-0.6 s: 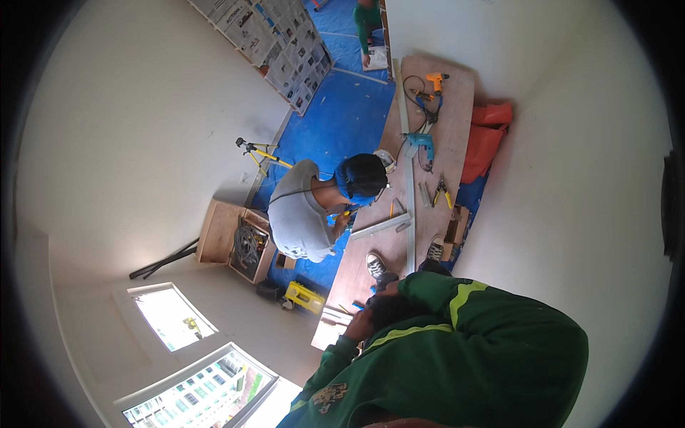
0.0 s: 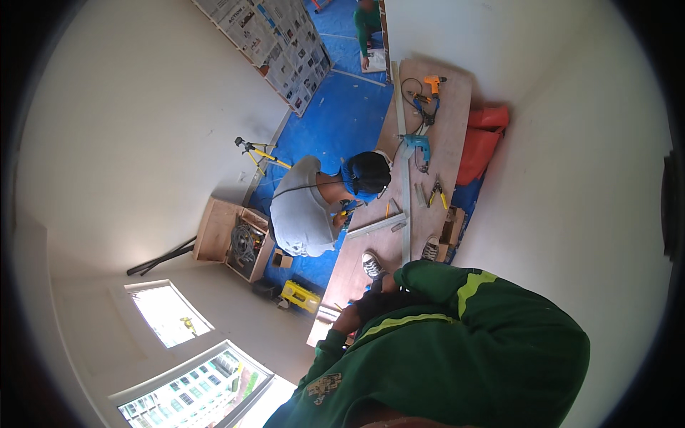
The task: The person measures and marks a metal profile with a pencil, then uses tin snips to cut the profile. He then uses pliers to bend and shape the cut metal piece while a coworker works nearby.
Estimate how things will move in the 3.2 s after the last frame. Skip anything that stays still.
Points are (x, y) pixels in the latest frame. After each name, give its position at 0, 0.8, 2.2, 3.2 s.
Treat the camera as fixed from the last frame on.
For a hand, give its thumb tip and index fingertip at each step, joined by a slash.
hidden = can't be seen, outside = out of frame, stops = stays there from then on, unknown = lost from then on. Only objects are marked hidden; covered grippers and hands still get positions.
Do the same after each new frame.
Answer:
left hand: (364, 310)/(364, 304) (343, 315)/(344, 313) (403, 214)/(434, 206) (388, 192)/(407, 182)
right hand: (373, 293)/(379, 288) (380, 292)/(385, 288) (424, 249)/(450, 201) (441, 217)/(434, 199)

